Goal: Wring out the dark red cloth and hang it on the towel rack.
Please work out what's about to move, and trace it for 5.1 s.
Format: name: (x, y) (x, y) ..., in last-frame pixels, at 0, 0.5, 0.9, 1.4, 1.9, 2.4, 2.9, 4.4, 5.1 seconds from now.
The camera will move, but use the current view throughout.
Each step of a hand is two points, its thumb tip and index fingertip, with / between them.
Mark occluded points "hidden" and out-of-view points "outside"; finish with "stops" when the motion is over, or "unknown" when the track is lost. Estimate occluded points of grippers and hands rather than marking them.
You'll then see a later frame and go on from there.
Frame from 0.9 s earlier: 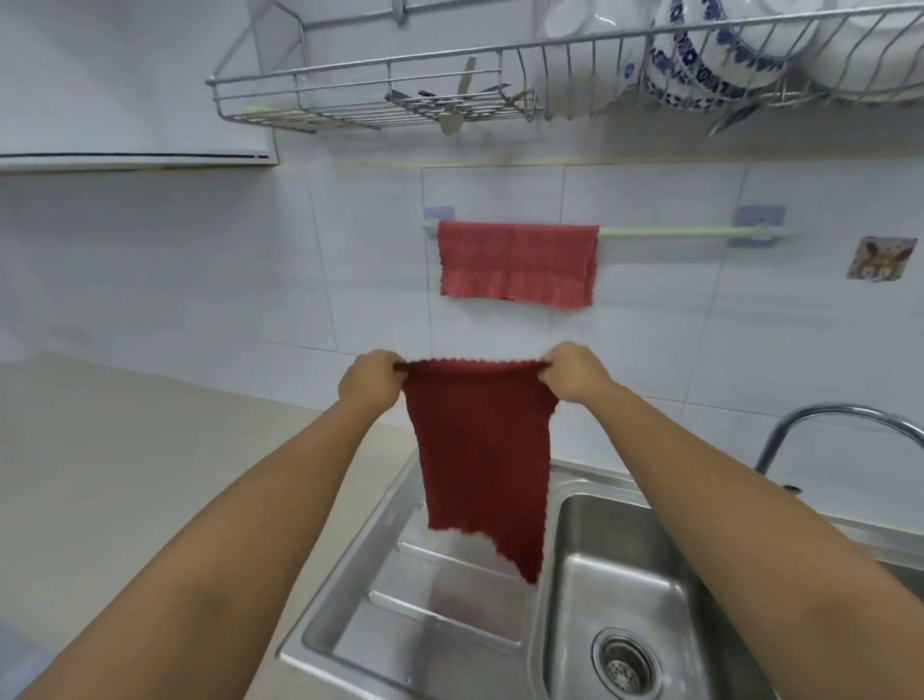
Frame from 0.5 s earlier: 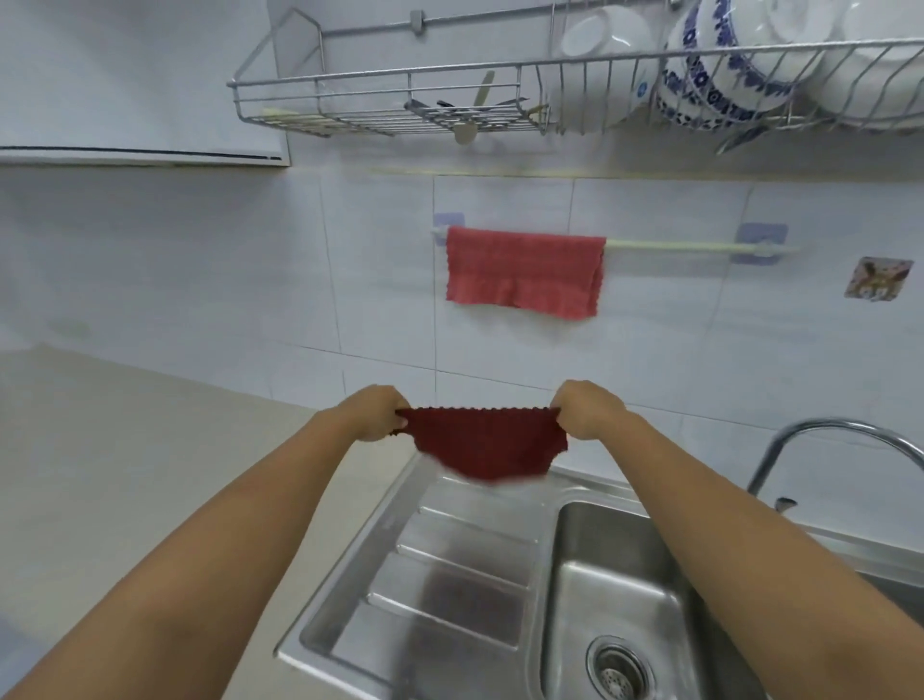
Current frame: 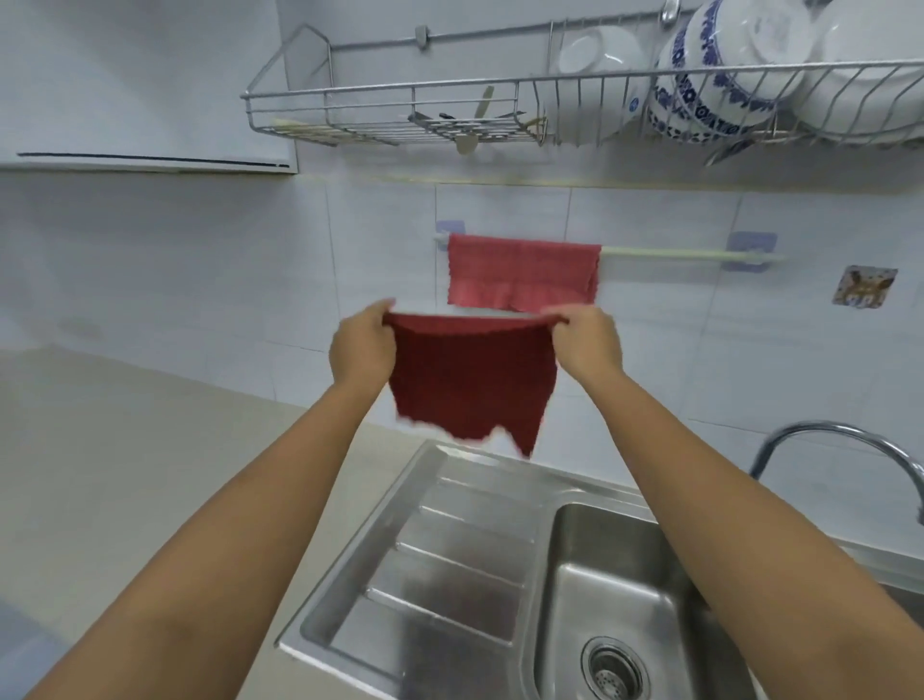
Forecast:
dark red cloth: (474, 378) (498, 436) (491, 435) (539, 430) (597, 381) (652, 294) (659, 299) (663, 296) (651, 290)
left hand: (373, 327)/(390, 296) (388, 365)/(410, 361) (383, 371)/(411, 362) (456, 349)/(448, 358) (536, 313)/(544, 303) (615, 222)/(618, 203) (637, 236)/(622, 240) (638, 239)/(635, 236) (587, 228)/(595, 224)
right hand: (568, 326)/(540, 308) (573, 378)/(547, 364) (583, 378)/(568, 375) (616, 364)/(615, 354) (689, 313)/(688, 308) (713, 217)/(707, 213) (706, 240)/(705, 249) (723, 250)/(716, 263) (727, 255)/(723, 275)

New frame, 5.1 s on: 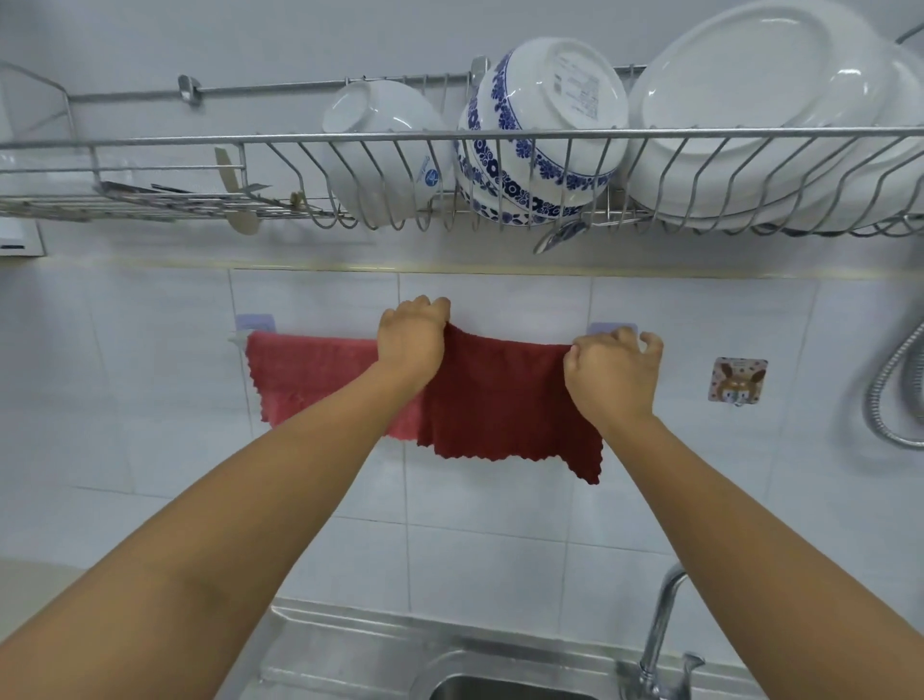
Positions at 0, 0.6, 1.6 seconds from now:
left hand: (419, 325)/(431, 317) (437, 350)/(446, 341) (460, 378)/(457, 330)
right hand: (586, 354)/(586, 378) (616, 343)/(592, 335) (600, 377)/(595, 339)

